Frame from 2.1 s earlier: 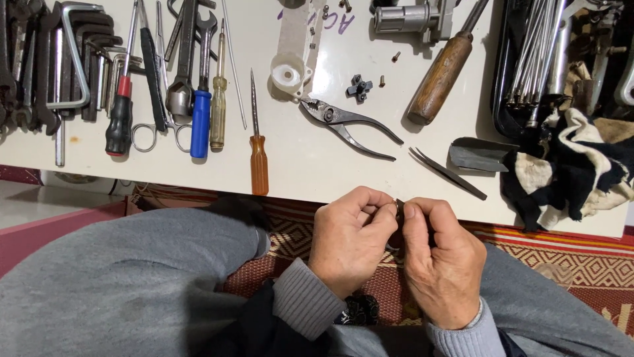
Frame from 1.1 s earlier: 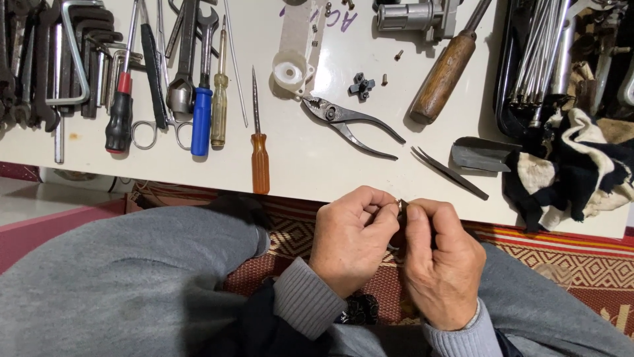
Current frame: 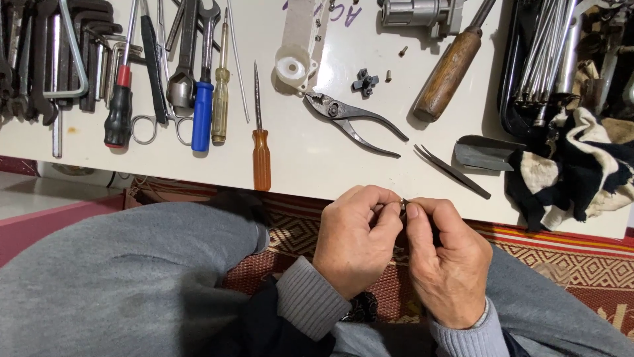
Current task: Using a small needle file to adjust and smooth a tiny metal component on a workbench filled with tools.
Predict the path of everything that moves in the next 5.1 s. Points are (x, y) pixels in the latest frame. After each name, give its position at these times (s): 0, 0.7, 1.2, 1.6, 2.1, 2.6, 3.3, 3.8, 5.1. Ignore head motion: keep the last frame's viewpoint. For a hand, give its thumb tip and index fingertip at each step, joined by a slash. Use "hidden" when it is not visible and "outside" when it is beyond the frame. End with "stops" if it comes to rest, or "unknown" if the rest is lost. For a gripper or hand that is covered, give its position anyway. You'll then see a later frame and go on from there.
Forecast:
yellow-handled blade tool: (404, 215) (404, 215) (405, 214) (404, 215) (405, 218) (409, 221) (431, 254) (434, 258) (429, 259)
right hand: (415, 210)/(409, 211) (414, 211)/(407, 211) (415, 210)/(410, 212) (412, 214)/(407, 213) (414, 214)/(407, 213) (418, 216)/(411, 209) (416, 218)/(412, 194) (423, 215)/(413, 198) (418, 213)/(407, 203)

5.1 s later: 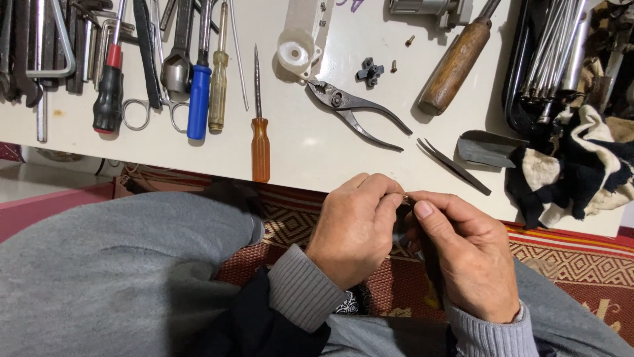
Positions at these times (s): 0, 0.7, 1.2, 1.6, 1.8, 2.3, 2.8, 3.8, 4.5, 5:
tiny metal component: (406, 197) (390, 175) (406, 186) (406, 189) (407, 190) (408, 192) (407, 196) (405, 195) (405, 196) (399, 206)
left hand: (395, 195)/(400, 200) (382, 176)/(389, 177) (397, 185)/(406, 183) (399, 187)/(403, 191) (399, 187)/(404, 190) (402, 188)/(406, 192) (401, 192)/(407, 194) (397, 188)/(404, 194) (396, 186)/(405, 192) (395, 189)/(398, 184)
right hand: (420, 209)/(409, 197) (427, 200)/(421, 189) (409, 213)/(411, 180) (411, 214)/(410, 185) (412, 215)/(408, 190) (410, 217)/(406, 188) (405, 221)/(400, 194) (408, 219)/(398, 197) (406, 221)/(400, 199) (401, 226)/(392, 207)

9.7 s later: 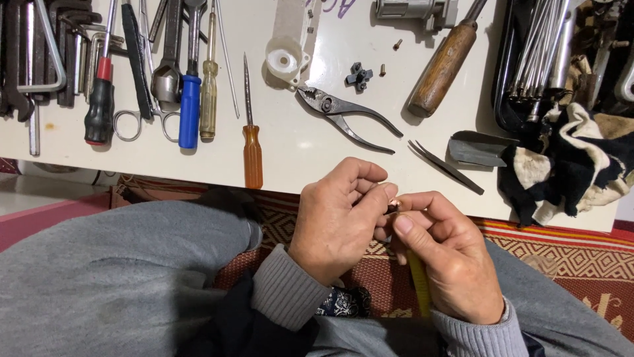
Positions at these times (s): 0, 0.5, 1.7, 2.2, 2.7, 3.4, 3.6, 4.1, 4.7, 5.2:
tiny metal component: (394, 203) (392, 202) (394, 189) (386, 183) (396, 187) (394, 189) (393, 190) stops
yellow-handled blade tool: (415, 263) (415, 263) (417, 259) (424, 255) (406, 200) (398, 197) stops
left hand: (392, 187)/(388, 182) (390, 186)/(386, 178) (403, 199)/(396, 190) (397, 191)/(390, 194) (401, 195)/(401, 194) (395, 195)/(396, 196) (394, 196)/(396, 196) stops
right hand: (398, 222)/(391, 209) (397, 224)/(389, 206) (402, 218)/(393, 205) (414, 217)/(411, 199) (413, 212)/(412, 186) (399, 210)/(401, 200) (400, 207)/(401, 200) (399, 205)/(399, 202) stops

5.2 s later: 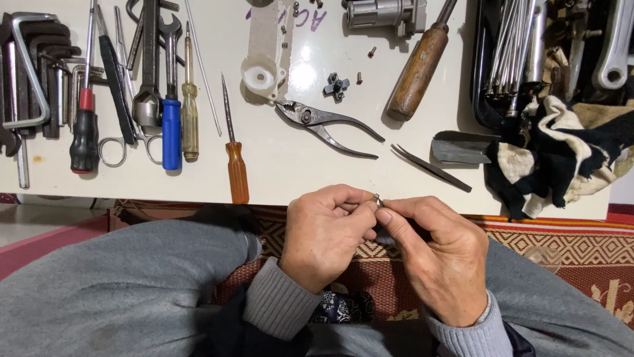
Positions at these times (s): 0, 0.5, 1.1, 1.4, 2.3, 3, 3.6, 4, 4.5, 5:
right hand: (381, 211)/(383, 210) (395, 207)/(393, 200) (398, 202)/(392, 208) (399, 201)/(395, 207) (396, 201)/(395, 208) (394, 203)/(392, 210) (393, 206)/(393, 209) (394, 204)/(393, 208) (394, 206)/(393, 210) (390, 210)/(390, 217)

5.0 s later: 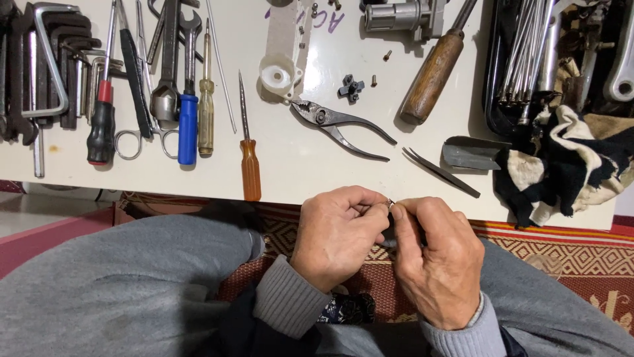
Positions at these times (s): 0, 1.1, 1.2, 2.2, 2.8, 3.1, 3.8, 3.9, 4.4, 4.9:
right hand: (399, 211)/(399, 218) (396, 210)/(397, 214) (396, 212)/(396, 219) (396, 211)/(396, 214) (394, 212)/(395, 213) (396, 212)/(394, 214) (394, 210)/(393, 215) (395, 210)/(393, 211) (404, 204)/(400, 208) (405, 207)/(402, 203)

